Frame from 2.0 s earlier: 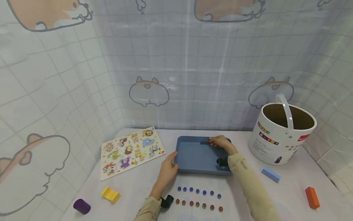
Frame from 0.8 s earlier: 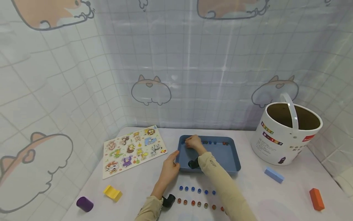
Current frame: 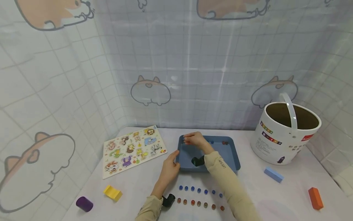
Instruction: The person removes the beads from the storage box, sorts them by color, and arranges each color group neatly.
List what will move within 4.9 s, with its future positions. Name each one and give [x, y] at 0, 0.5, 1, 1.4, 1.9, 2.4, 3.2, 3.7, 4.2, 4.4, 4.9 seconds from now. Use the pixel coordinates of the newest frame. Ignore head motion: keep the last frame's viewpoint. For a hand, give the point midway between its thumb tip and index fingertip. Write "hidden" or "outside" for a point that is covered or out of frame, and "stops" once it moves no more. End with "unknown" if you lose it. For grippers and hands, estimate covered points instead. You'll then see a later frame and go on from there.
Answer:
blue glass bead: [184, 141] [205, 141] [221, 165] [227, 187] [228, 196] stops
right hand: [180, 138] [201, 139] [217, 166] [224, 189] [225, 200] [224, 177] [198, 135] [192, 138] [192, 143] [193, 144] [196, 140]

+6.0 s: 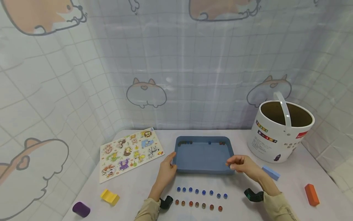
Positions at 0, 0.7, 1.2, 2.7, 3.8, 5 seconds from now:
blue glass bead: [227, 164] [233, 194] stops
right hand: [225, 167] [228, 197] [229, 189] [178, 145] [175, 145] [214, 156]

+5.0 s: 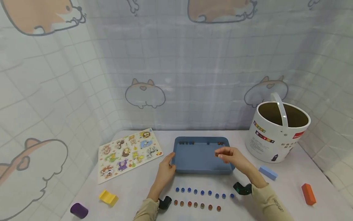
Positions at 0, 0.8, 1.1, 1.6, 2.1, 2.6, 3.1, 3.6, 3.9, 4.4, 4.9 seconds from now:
reddish-brown glass bead: [217, 155] [226, 206] [226, 208] stops
reddish-brown glass bead: hidden hidden hidden hidden hidden hidden hidden hidden [177, 146] [183, 139] [208, 143]
right hand: [212, 156] [223, 209] [222, 212] [222, 194] [209, 153] [186, 136] [176, 145] [174, 145] [171, 148] [179, 140] [204, 144]

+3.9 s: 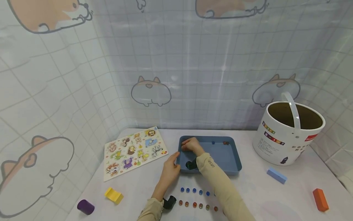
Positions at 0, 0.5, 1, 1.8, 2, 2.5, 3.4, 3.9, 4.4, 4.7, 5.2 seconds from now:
reddish-brown glass bead: [183, 145] [189, 139] [214, 144] [239, 178] [243, 188] [241, 210] [239, 216] stops
right hand: [177, 147] [184, 139] [210, 144] [236, 179] [239, 190] [238, 211] [240, 179] [219, 143] [193, 140] [184, 143] [179, 145]

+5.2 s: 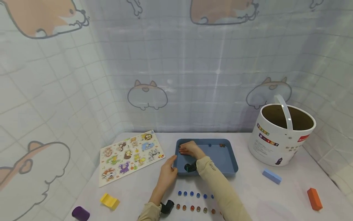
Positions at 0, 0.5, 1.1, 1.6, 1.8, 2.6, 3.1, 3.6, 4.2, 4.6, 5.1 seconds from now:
greenish-brown glass bead: hidden hidden hidden [191, 141] [200, 141] [236, 171] [243, 198] [245, 212] stops
right hand: [176, 148] [175, 148] [174, 151] [187, 141] [197, 142] [232, 173] [241, 200] [242, 215] [241, 207] [229, 174] [203, 145]

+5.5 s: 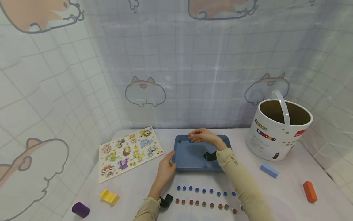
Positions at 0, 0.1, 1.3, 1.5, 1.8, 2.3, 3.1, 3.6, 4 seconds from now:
brown glass bead: [180, 142] [180, 142] [180, 141] [185, 137] [197, 132] [216, 143] [244, 183] [250, 206] [251, 210]
right hand: [185, 136] [182, 138] [174, 141] [180, 136] [193, 132] [212, 143] [242, 186] [247, 210] [249, 214]

